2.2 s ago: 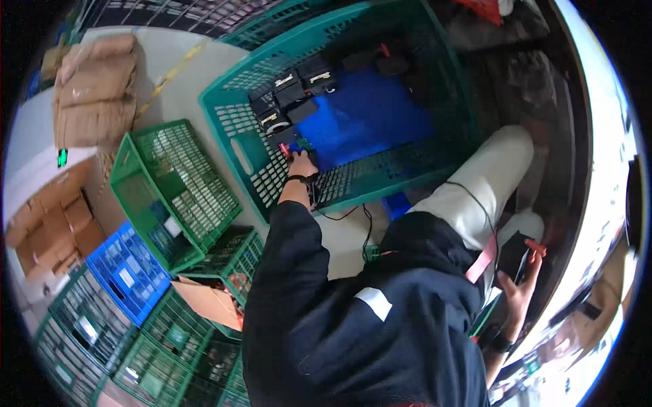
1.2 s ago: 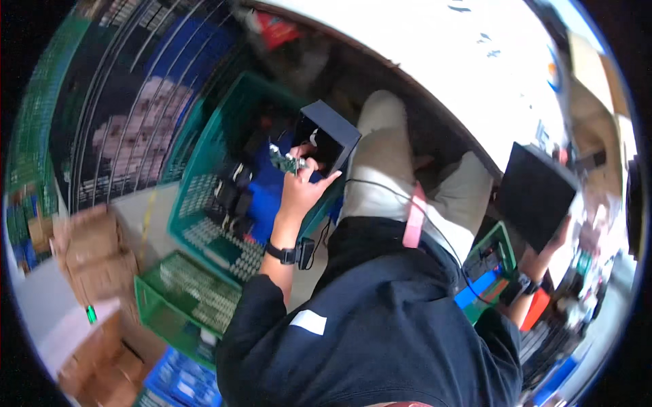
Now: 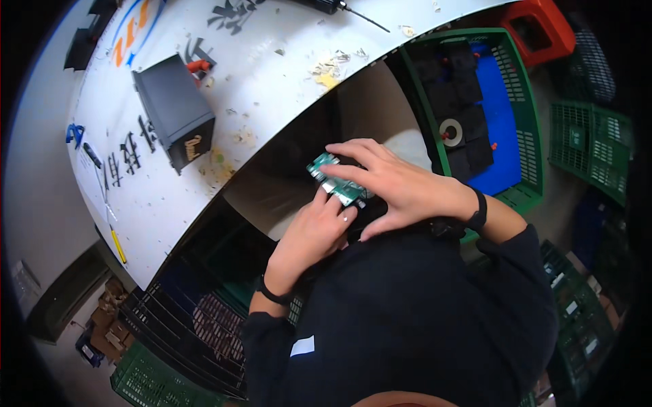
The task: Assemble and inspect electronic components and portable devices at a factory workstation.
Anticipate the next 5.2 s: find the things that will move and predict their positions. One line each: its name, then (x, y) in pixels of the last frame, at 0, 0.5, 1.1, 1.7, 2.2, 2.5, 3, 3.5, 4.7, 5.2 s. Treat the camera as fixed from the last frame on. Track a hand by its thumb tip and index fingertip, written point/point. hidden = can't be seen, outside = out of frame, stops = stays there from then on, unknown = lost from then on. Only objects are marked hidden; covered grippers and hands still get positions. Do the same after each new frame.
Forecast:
black housing with green circuit board: (352, 191) (363, 189) (360, 189) (365, 190) (367, 190) (373, 189) (499, 165) (455, 194) hidden hidden
left hand: (342, 237)/(347, 217) (340, 214)/(341, 197) (348, 198)/(340, 168) (355, 203)/(339, 162) (359, 202)/(349, 167) (366, 198)/(349, 160) (363, 188)/(361, 154) (344, 196)/(343, 169) (352, 256)/(356, 258) (346, 238)/(355, 235)
right hand: (358, 223)/(333, 178) (378, 214)/(356, 183) (372, 228)/(348, 191) (386, 219)/(373, 193) (389, 223)/(378, 196) (388, 224)/(378, 164) (484, 165)/(518, 164) (458, 181)/(476, 189) (379, 60)/(372, 58) outside

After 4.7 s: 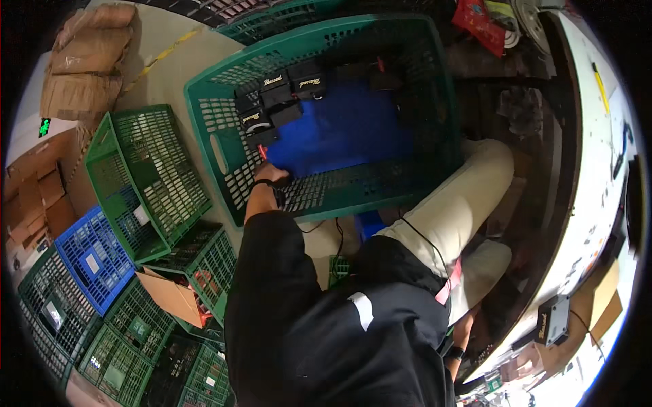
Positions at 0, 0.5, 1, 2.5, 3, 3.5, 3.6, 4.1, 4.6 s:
black speaker box with red crank: (553, 321) hidden hidden (565, 267) (565, 294) (566, 285) stops
black speaker box with red crank: hidden hidden (417, 193) (554, 325) (543, 327) (534, 346) (535, 341) (532, 335) (528, 327)
left hand: (291, 174)/(280, 168) (319, 175)/(313, 177) (391, 201)/(404, 192) (575, 276)/(579, 249) (565, 316)/(584, 296) (533, 352)/(552, 323) (534, 344)/(552, 320) (541, 328)/(556, 328) (539, 316)/(547, 316)
right hand: (477, 304)/(476, 292) (558, 259)/(555, 248) (471, 219)/(475, 175) (531, 328)/(563, 326) (522, 330)/(554, 332) (515, 345)/(544, 359) (513, 344)/(542, 357) (515, 331)/(543, 345) (512, 335)/(542, 331)

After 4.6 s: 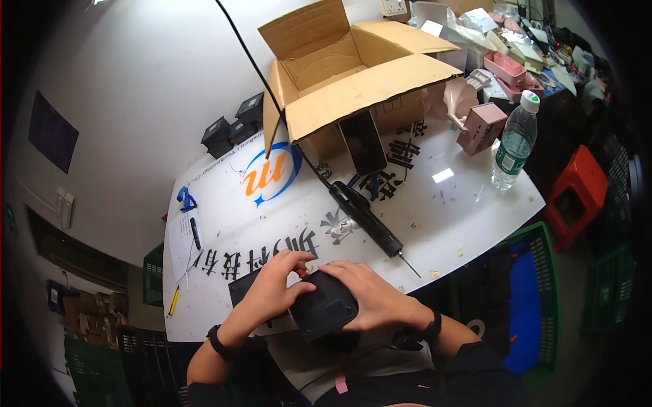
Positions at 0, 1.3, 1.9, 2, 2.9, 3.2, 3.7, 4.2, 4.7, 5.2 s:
black electric screwdriver: (366, 218) (366, 218) (366, 218) (366, 218) (366, 218) (375, 208) (315, 242) (278, 258) (287, 248) (286, 248)
left hand: (311, 291)/(311, 266) (220, 329)/(225, 325) (218, 334)/(224, 330) (217, 334)/(224, 329) (231, 323)/(237, 321) (239, 348)/(245, 347) (287, 352)/(285, 351) stops
right hand: (337, 326)/(323, 266) (336, 327)/(319, 276) (345, 340)/(318, 283) (346, 340)/(318, 284) (363, 270)/(362, 223) (367, 209)/(365, 177) (312, 184)/(304, 197) (273, 232)/(268, 231) (278, 213)/(273, 214) (279, 231)/(278, 228)

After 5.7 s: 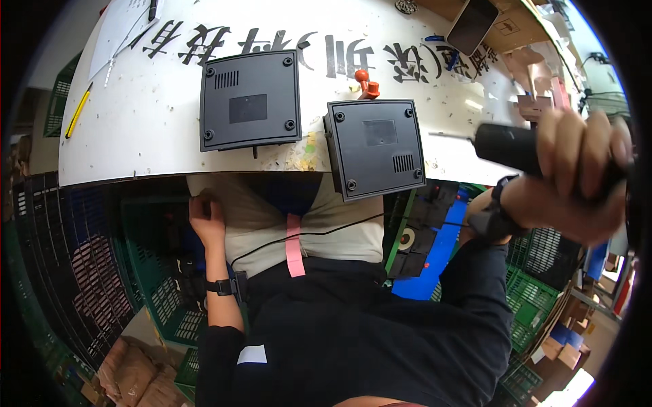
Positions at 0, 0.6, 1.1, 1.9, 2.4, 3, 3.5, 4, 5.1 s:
black electric screwdriver: (555, 155) (537, 185) (561, 174) (502, 49) (446, 55) stops
clear water bottle with green label: (552, 147) (552, 147) (552, 147) (552, 147) (552, 147) (546, 141) (568, 360) (535, 196) hidden
white and green bottle cap: (587, 149) (587, 149) (587, 149) (587, 149) (587, 149) (581, 136) hidden hidden hidden
left hand: (212, 201)/(210, 200) (210, 201)/(207, 199) (207, 200)/(205, 195) (354, 206)/(358, 180) unknown
right hand: (629, 205)/(615, 158) (545, 207)/(539, 150) (536, 170)/(531, 142) (481, 18)/(486, 21) (489, 86)/(491, 82) (540, 123)/(552, 126) (503, 385)/(538, 341) (491, 197)/(539, 150) unknown

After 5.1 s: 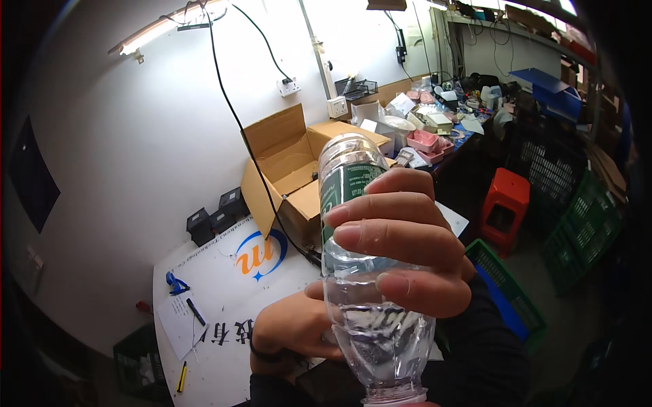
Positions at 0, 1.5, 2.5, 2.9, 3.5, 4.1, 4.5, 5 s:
clear water bottle with green label: (367, 259) (355, 232) (443, 188) (465, 225) (368, 283) (344, 308) (342, 300) (343, 297)
left hand: (352, 354)/(376, 319) (325, 344)/(358, 298) (339, 327)/(352, 287) (334, 327)/(349, 296) (282, 282)/(298, 284) (362, 299)/(352, 280) (366, 312)/(350, 286) (347, 278)/(333, 274)
right hand: (313, 300)/(389, 287) (284, 274)/(389, 278) (300, 251)/(352, 233) (307, 260)/(342, 221) (350, 333)/(333, 258) (352, 354)/(326, 309) (343, 335)/(324, 298) (333, 332)/(327, 294)

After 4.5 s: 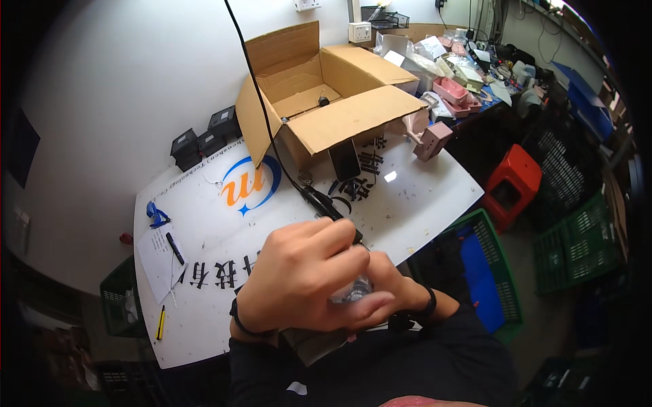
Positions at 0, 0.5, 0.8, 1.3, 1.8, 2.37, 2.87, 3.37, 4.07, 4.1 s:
black electric screwdriver: (326, 209) (326, 209) (326, 209) (326, 209) (326, 209) (326, 209) (326, 209) (326, 209) (332, 223) (331, 223)
clear water bottle with green label: (352, 290) (354, 285) (353, 276) hidden hidden hidden (420, 223) (464, 163) stops
white and green bottle cap: hidden hidden (334, 238) (340, 345) (343, 322) (346, 298) (432, 195) (476, 132) stops
left hand: (376, 302)/(362, 267) (359, 253)/(341, 243) (339, 230)/(320, 239) (374, 354)/(378, 347) (382, 321)/(396, 314) (388, 289)/(400, 281) (400, 285)/(427, 228) (389, 298)/(416, 263) (376, 327)/(399, 287) (376, 325)/(398, 285)
right hand: (339, 316)/(323, 269) (328, 309)/(327, 261) (324, 296)/(330, 246) (349, 348)/(328, 325) (348, 331)/(334, 293) (341, 304)/(340, 273) (399, 241)/(407, 197) (450, 149)/(469, 143) (312, 219)/(311, 196) (309, 217)/(308, 194)

